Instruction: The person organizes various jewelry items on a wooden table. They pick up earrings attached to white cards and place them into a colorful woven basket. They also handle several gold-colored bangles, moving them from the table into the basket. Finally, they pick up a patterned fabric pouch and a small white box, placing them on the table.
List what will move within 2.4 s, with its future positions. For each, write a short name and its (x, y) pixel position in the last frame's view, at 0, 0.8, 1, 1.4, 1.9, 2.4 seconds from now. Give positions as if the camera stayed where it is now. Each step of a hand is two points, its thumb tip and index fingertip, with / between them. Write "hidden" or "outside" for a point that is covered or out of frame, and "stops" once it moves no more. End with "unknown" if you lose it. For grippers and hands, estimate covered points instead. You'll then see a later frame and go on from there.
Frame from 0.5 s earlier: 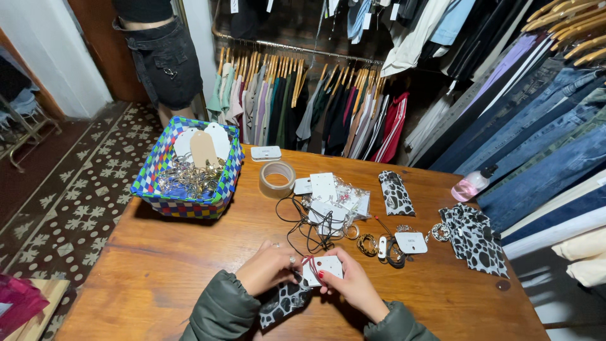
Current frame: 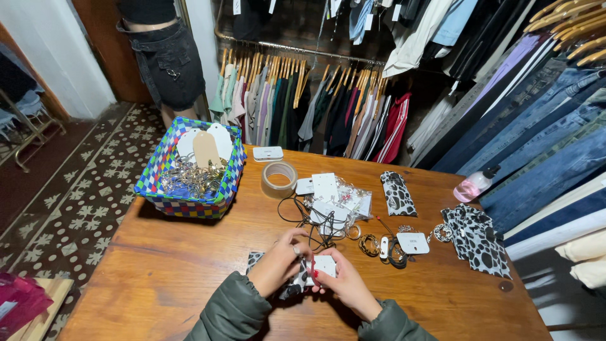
white jewelry card with red cord: (322, 267) (318, 262) (314, 259) (312, 249) stops
left hand: (300, 264)/(309, 253) (310, 262)/(302, 253) (306, 254)/(303, 245) (303, 251)/(301, 244) stops
right hand: (313, 272)/(317, 263) (310, 271)/(312, 245) (301, 281)/(310, 249) (303, 277)/(307, 266) (315, 263)/(314, 266) (309, 272)/(309, 270)

